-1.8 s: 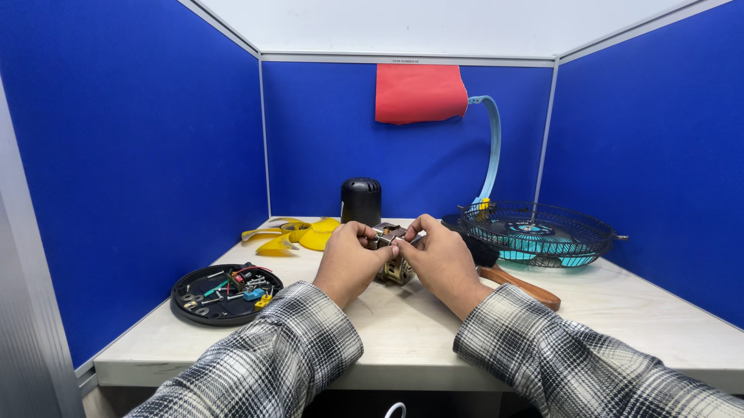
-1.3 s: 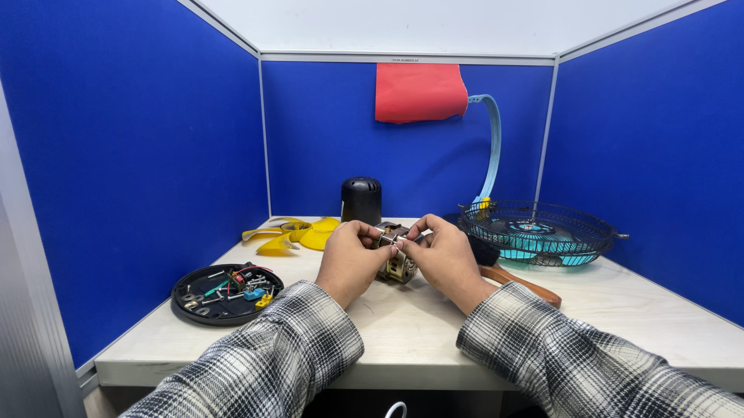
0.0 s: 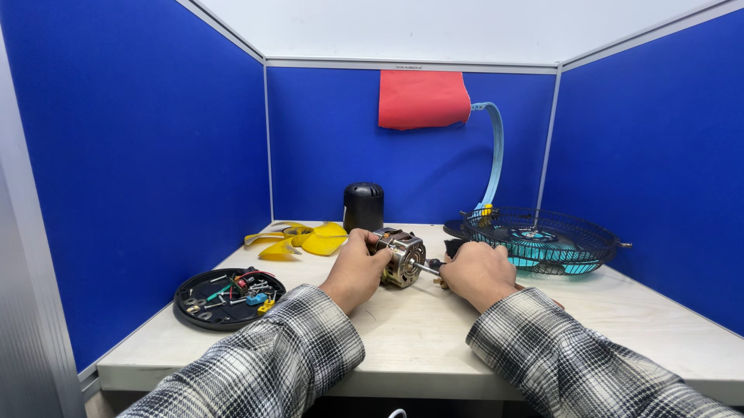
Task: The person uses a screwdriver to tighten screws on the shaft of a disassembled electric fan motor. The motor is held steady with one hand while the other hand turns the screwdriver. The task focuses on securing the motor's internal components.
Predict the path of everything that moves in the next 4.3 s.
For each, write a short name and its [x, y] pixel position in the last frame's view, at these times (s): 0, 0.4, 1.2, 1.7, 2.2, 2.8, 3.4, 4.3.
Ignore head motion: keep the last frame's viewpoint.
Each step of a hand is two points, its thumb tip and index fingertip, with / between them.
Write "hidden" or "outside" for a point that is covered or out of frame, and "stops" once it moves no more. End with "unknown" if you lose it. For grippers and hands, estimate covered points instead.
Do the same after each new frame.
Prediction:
metal fan motor: [399, 258] [391, 255] [352, 248] stops
red and black screwdriver: [436, 266] [449, 245] [416, 243] [415, 244] [414, 245] stops
left hand: [388, 250]/[376, 243] [379, 245]/[366, 240] [346, 241]/[326, 236] stops
right hand: [443, 263]/[459, 276] [448, 251]/[459, 245] [435, 243]/[434, 236] [434, 244]/[432, 237] [433, 240]/[432, 238] [427, 255]/[428, 244] [427, 260]/[427, 248] [427, 259]/[436, 223]

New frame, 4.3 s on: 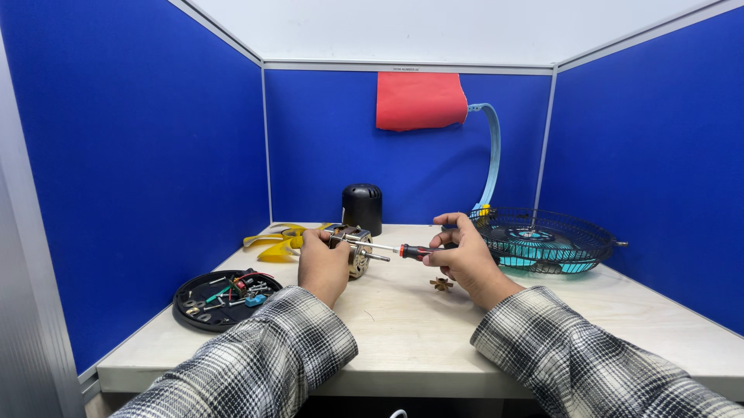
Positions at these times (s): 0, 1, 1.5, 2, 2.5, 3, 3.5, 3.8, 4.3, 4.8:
right hand: [426, 260]/[435, 224] [417, 255]/[431, 227] [413, 259]/[420, 246] [416, 267]/[417, 251] [415, 266]/[420, 247] [417, 262]/[422, 245] [416, 265]/[422, 250] stops

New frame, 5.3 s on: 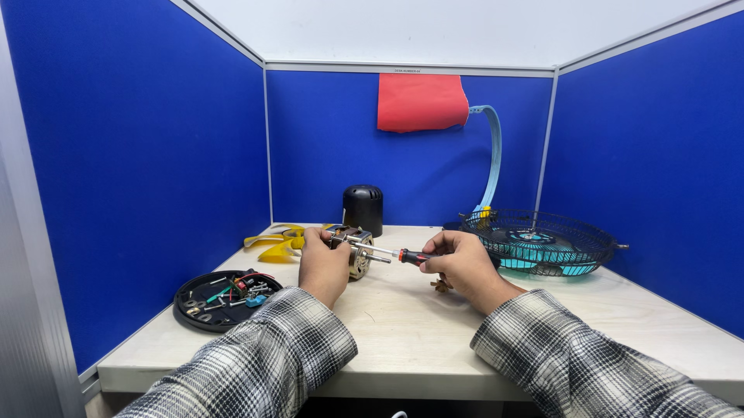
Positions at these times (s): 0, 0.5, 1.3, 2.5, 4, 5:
right hand: [421, 268]/[424, 255] [420, 265]/[424, 253] [420, 255]/[417, 256] [419, 261]/[417, 262] [423, 253]/[424, 251] [426, 260]/[434, 240]

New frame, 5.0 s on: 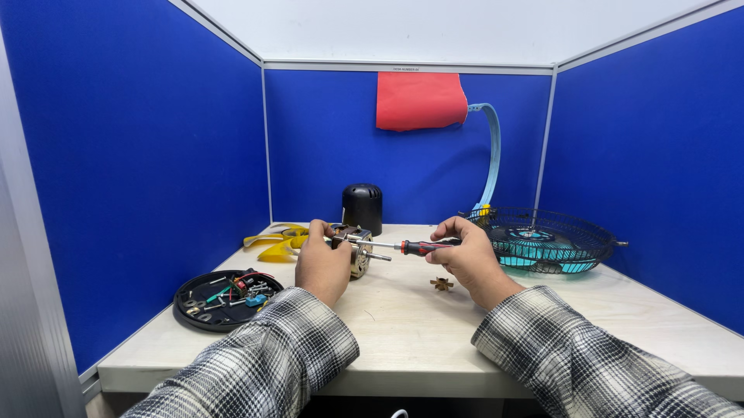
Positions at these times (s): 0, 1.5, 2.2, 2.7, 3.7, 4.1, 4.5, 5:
right hand: [426, 257]/[434, 237] [433, 226]/[435, 231] [431, 248]/[444, 222] [434, 226]/[436, 226] [428, 236]/[436, 229] [429, 255]/[435, 228] [426, 234]/[431, 236] [426, 240]/[438, 230]

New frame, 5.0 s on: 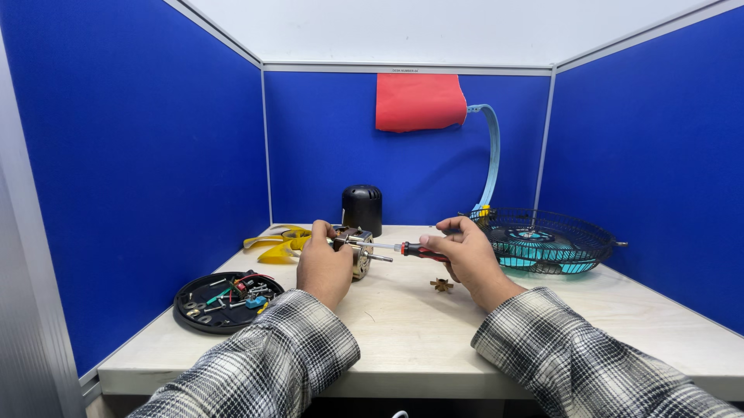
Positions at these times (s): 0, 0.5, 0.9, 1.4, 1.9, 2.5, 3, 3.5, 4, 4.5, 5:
right hand: [426, 241]/[438, 232] [434, 226]/[444, 224] [430, 233]/[431, 239] [432, 232]/[441, 223] [438, 226]/[448, 221] [435, 224]/[442, 221] [430, 233]/[436, 227] [432, 231]/[436, 233] [431, 231]/[437, 232] [429, 238]/[440, 222] [425, 244]/[438, 221]

